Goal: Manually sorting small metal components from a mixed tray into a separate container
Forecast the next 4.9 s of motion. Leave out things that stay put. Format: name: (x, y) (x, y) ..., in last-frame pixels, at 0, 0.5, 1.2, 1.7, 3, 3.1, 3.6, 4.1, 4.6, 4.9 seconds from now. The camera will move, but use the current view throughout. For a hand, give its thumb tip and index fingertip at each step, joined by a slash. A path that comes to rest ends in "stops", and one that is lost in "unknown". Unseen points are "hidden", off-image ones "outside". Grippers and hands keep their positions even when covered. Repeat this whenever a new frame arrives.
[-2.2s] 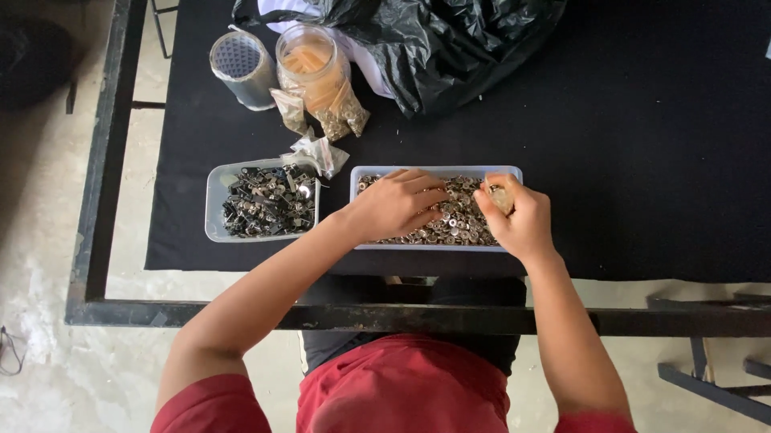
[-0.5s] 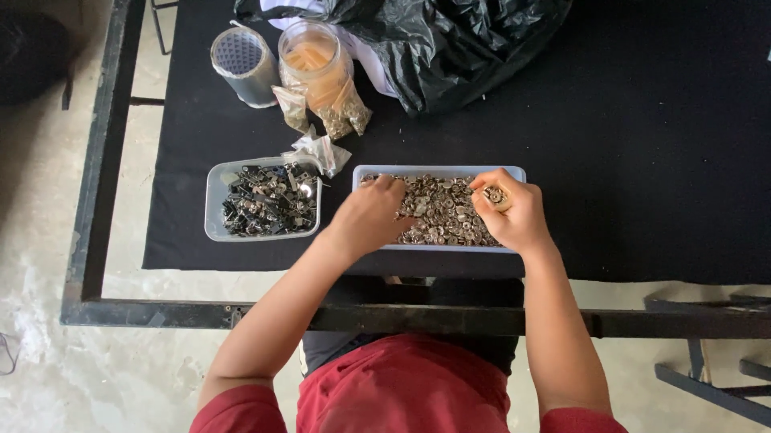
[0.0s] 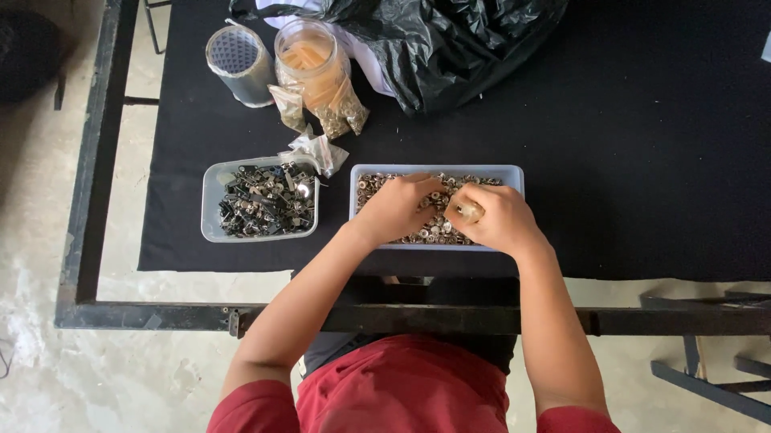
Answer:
small clear plastic bag of metal parts: (470, 210) (478, 206) (460, 210) (478, 200) (485, 186) (490, 181) (510, 180) (487, 195) (478, 199) (474, 191)
left hand: (433, 209)/(444, 190) (435, 203)/(439, 188) (437, 201)/(438, 195) (440, 192)/(446, 187) (433, 180)/(443, 172) (447, 199)/(454, 195) (487, 227)/(475, 219) (445, 211)/(450, 200) (410, 199)/(411, 193) (427, 194)/(431, 188)
right hand: (451, 212)/(457, 208) (456, 199)/(460, 200) (450, 219)/(450, 203) (459, 198)/(462, 190) (468, 191)/(472, 177) (480, 183)/(480, 175) (498, 178)/(494, 174) (465, 198)/(470, 189) (454, 201)/(458, 193) (455, 200)/(456, 185)

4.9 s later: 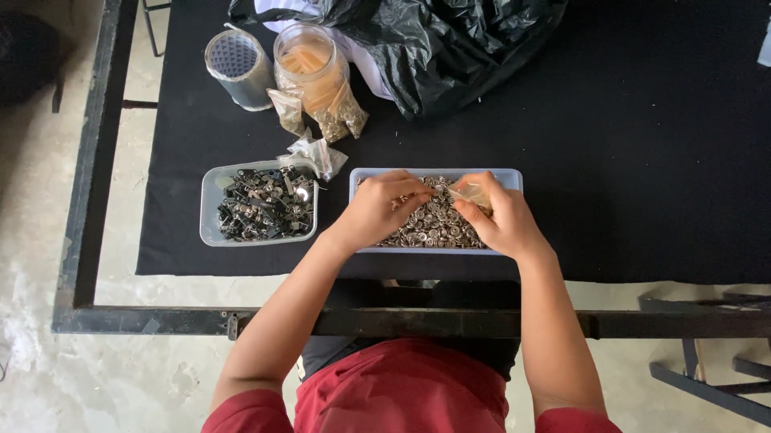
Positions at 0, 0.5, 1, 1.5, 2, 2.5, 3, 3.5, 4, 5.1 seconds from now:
small clear plastic bag of metal parts: (473, 195) (469, 204) (486, 181) (485, 181) (481, 189) (451, 219) (470, 222) (461, 213) (478, 209) (462, 219)
left hand: (426, 197)/(430, 191) (450, 201)/(453, 194) (462, 227)/(465, 212) (468, 227)/(467, 215) (437, 211)/(440, 196) (423, 206)/(425, 194) (392, 242)/(384, 225) (417, 217)/(420, 204) (433, 209)/(435, 200) (441, 221)/(443, 215)
right hand: (454, 203)/(455, 188) (450, 212)/(454, 196) (474, 183)/(477, 179) (469, 183)/(478, 179) (461, 190)/(470, 184) (441, 228)/(445, 212) (447, 231)/(460, 228) (449, 216)/(454, 211) (457, 201)/(455, 203) (442, 218)/(442, 220)

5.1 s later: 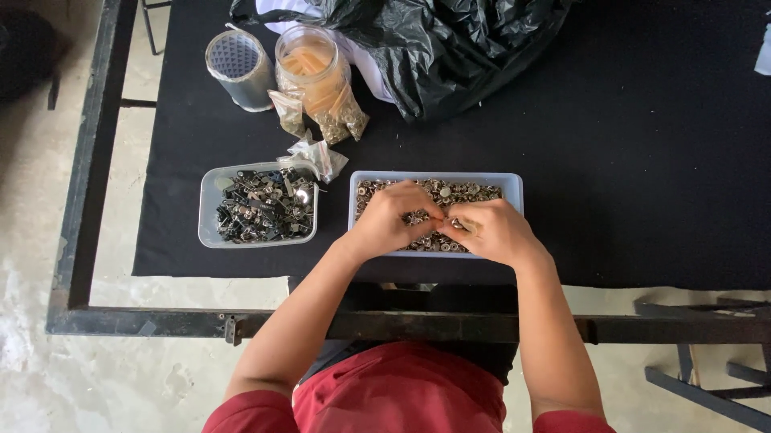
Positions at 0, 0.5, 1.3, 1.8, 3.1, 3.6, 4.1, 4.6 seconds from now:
small clear plastic bag of metal parts: (463, 223) (465, 218) (465, 211) (458, 220) (458, 214) (449, 208) (436, 199) (431, 206)
left hand: (442, 224)/(444, 219) (441, 218)/(447, 209) (433, 207)/(436, 198) (446, 213)/(450, 209) (444, 208)/(451, 207) (444, 209)/(449, 204) (436, 207)/(441, 191) (447, 209)/(449, 211)
right hand: (443, 221)/(442, 223) (454, 212)/(447, 221) (450, 230)/(456, 195) (442, 221)/(443, 215) (437, 226)/(438, 200) (438, 227)/(450, 198) (436, 231)/(450, 208) (451, 216)/(444, 199)

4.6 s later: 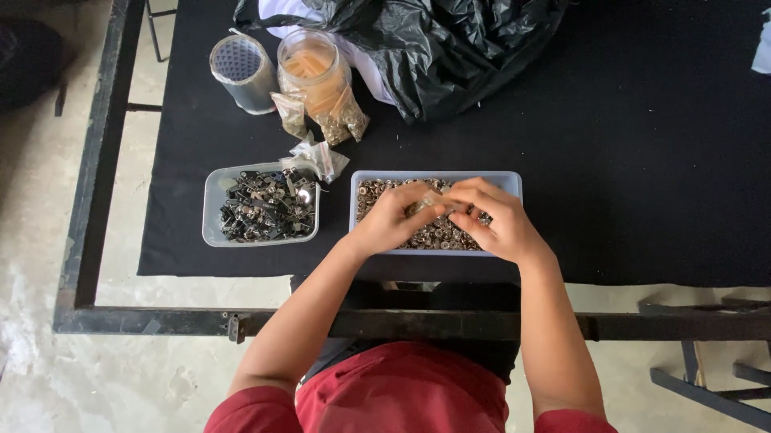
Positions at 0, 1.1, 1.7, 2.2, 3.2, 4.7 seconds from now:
small clear plastic bag of metal parts: (430, 203) (392, 171) (395, 176) (396, 174) (396, 174) (408, 190)
left hand: (446, 205)/(448, 207) (394, 168)/(408, 168) (403, 176)/(413, 175) (401, 177)/(411, 174) (401, 175)/(412, 176) (423, 208)/(413, 182)
right hand: (450, 213)/(443, 197) (430, 203)/(428, 203) (422, 191)/(421, 194) (408, 221)/(407, 218) (418, 205)/(415, 196) (439, 181)/(435, 171)

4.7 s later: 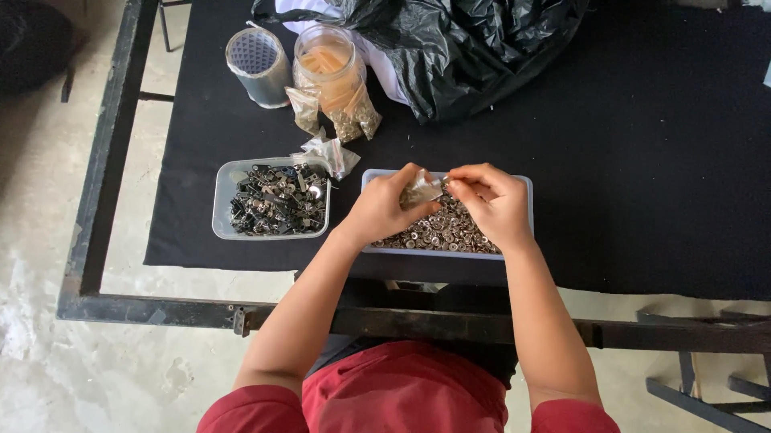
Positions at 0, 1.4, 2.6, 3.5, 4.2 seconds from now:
left hand: (435, 208)/(426, 182) (434, 211)/(427, 199) (432, 208)/(433, 199) (437, 206)/(431, 193) (438, 209)/(440, 192)
right hand: (452, 182)/(449, 172) (433, 200)/(435, 197) (437, 200)/(432, 212) (432, 198)/(425, 199) (436, 198)/(438, 189)

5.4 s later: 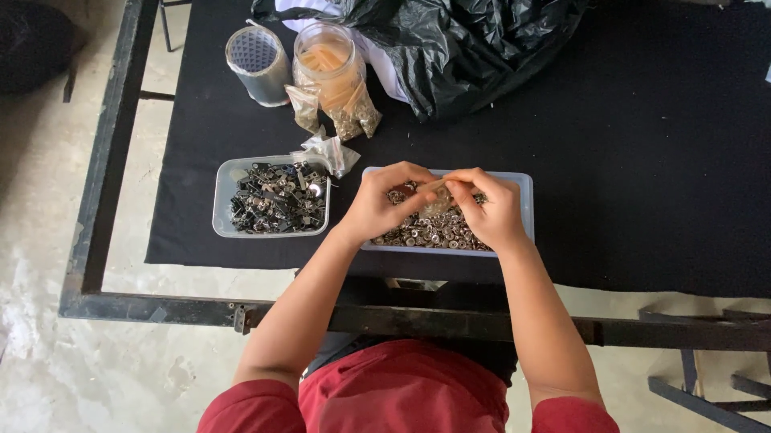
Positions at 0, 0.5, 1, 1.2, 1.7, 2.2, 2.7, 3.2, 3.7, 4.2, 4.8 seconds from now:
small clear plastic bag of metal parts: (435, 198) (425, 186) (414, 180) (409, 188) (407, 184) (398, 172) (409, 178) (415, 183) stops
left hand: (439, 192)/(439, 181) (414, 173)/(425, 178) (422, 180)/(424, 176) (434, 195)/(424, 182) (434, 196)/(424, 180) (421, 179)/(412, 168) (427, 188)/(419, 176) (431, 196)/(421, 178) stops
right hand: (450, 179)/(445, 181) (453, 180)/(453, 174) (417, 219)/(424, 203) (425, 212)/(426, 208) (425, 212)/(423, 210) (430, 214)/(430, 204) (437, 218)/(432, 202) (442, 202)/(438, 198) (464, 189)/(473, 196) (449, 219)/(458, 210) (450, 202)/(441, 190)

